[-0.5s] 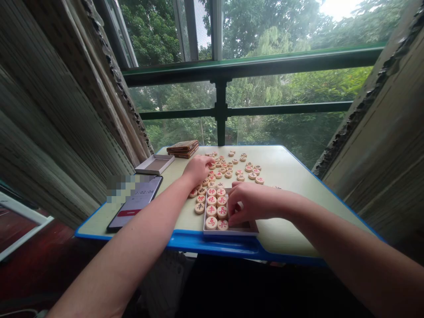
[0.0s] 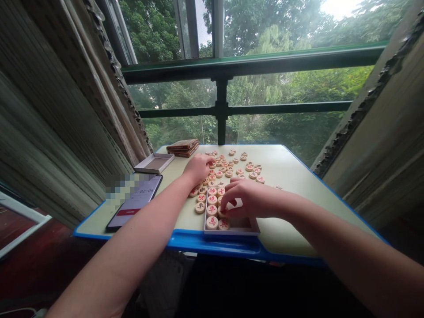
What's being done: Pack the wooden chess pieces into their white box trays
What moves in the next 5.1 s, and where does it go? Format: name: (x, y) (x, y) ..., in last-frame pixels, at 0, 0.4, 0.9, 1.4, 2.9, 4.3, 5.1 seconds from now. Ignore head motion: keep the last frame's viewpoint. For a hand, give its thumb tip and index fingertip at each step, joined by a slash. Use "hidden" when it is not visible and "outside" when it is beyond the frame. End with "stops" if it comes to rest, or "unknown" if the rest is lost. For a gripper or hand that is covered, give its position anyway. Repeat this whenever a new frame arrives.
left hand: (207, 164)/(216, 164) (200, 166)/(205, 166) (206, 168)/(209, 166) (215, 170)/(218, 171) (223, 168)/(223, 168) (235, 162)/(234, 158) (237, 163)/(240, 162)
right hand: (227, 215)/(224, 215) (225, 188)/(224, 186) (244, 168)/(239, 164) (255, 171)/(249, 170) (244, 170)/(239, 173) (234, 167)/(233, 169) (235, 167)/(234, 162)

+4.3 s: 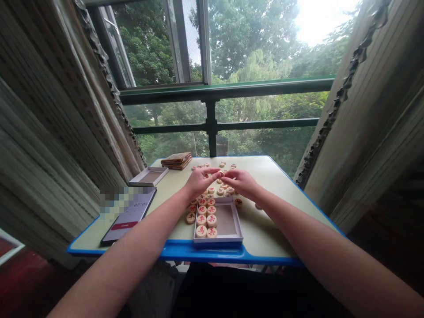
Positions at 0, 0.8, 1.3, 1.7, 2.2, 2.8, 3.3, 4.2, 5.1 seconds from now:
round wooden chess piece with red soldier character: (221, 174) (222, 175) (214, 216) (212, 229) stops
left hand: (220, 174)/(221, 170) (222, 175)/(225, 174) (207, 172)/(216, 180) (204, 173)/(207, 180) (206, 176)/(209, 181) (204, 174)/(207, 178) (205, 174)/(207, 178) (205, 174)/(206, 179) (203, 180)/(209, 180)
right hand: (220, 178)/(220, 180) (221, 178)/(220, 174) (215, 219)/(216, 210) (210, 243)/(214, 224) (211, 243)/(214, 228) (211, 234)/(211, 229) (215, 231)/(211, 235) (214, 215)/(215, 216) (231, 183)/(228, 182)

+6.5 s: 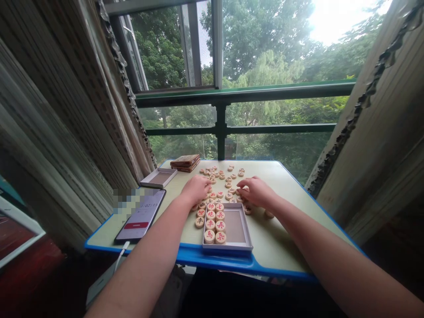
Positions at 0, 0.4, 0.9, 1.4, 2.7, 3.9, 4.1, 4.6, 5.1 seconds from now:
round wooden chess piece with black character: (199, 222) (199, 222) (199, 222) (199, 222) (204, 212) (201, 202) (203, 202) hidden hidden
left hand: (208, 185)/(212, 185) (210, 187)/(211, 188) (213, 190)/(213, 190) (206, 183)/(208, 179) (204, 214)/(210, 184) (196, 205)/(200, 184) (199, 202)/(202, 183) (205, 203)/(207, 177) (213, 196)/(214, 186)
right hand: (239, 189)/(238, 188) (237, 190)/(237, 191) (239, 189)/(237, 191) (250, 189)/(246, 187) (246, 207)/(236, 208) (249, 202)/(235, 198) (246, 201)/(229, 201) (244, 194)/(231, 198) (241, 191)/(230, 197)

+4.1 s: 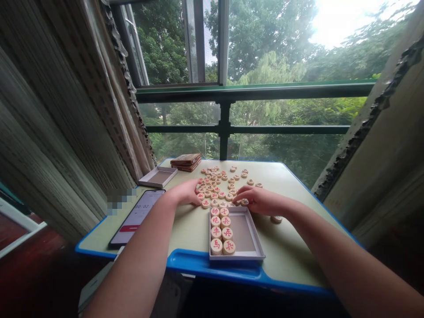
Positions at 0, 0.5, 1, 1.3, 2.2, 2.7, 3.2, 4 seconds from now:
left hand: (201, 204)/(204, 183) (207, 205)/(209, 177) (215, 198)/(216, 187) (215, 191)/(218, 190) (211, 174)/(208, 169) (204, 170)/(205, 169) (206, 169)/(209, 176) (206, 170)/(209, 177)
right hand: (251, 205)/(232, 204) (248, 197)/(235, 200) (245, 194)/(234, 199) (243, 197)/(232, 199) (238, 190)/(235, 181) (233, 178)/(234, 169) (231, 174)/(227, 173) (241, 176)/(237, 174)

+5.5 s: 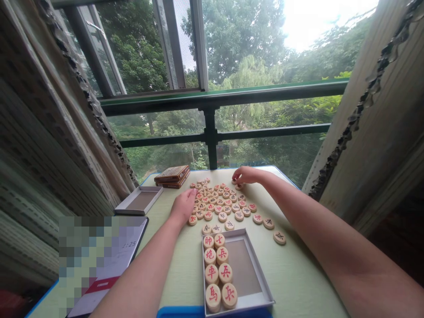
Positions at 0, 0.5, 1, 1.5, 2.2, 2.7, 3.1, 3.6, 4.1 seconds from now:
round wooden chess piece: hidden hidden (198, 176) (257, 192) (255, 198) hidden hidden hidden hidden
left hand: (196, 189)/(199, 192) (194, 188)/(200, 192) (194, 187)/(199, 194) (198, 190)/(200, 194) (197, 190)/(199, 193) (190, 187)/(195, 191) (190, 187)/(195, 192) (204, 196)/(207, 193) (209, 200)/(209, 195)
right hand: (237, 184)/(233, 181) (207, 177)/(199, 178) (194, 176)/(194, 172) (256, 193)/(253, 191) (261, 195)/(252, 196) (200, 184)/(198, 181) (205, 184)/(200, 179) (242, 202)/(234, 200) (247, 222)/(238, 224)

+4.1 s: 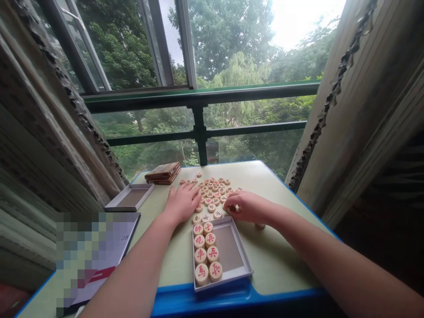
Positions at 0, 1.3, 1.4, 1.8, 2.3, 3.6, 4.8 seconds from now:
left hand: (198, 193)/(199, 189) (213, 200)/(216, 198) (215, 202)/(218, 202) (214, 202)/(215, 207) (212, 205)/(213, 205) (212, 192)/(214, 194) (205, 198)/(206, 197)
right hand: (232, 211)/(225, 213) (229, 203)/(222, 203) (229, 205)/(222, 204) (227, 208)/(223, 207) (228, 202)/(226, 201) (225, 198)/(224, 193) (227, 199)/(225, 199)

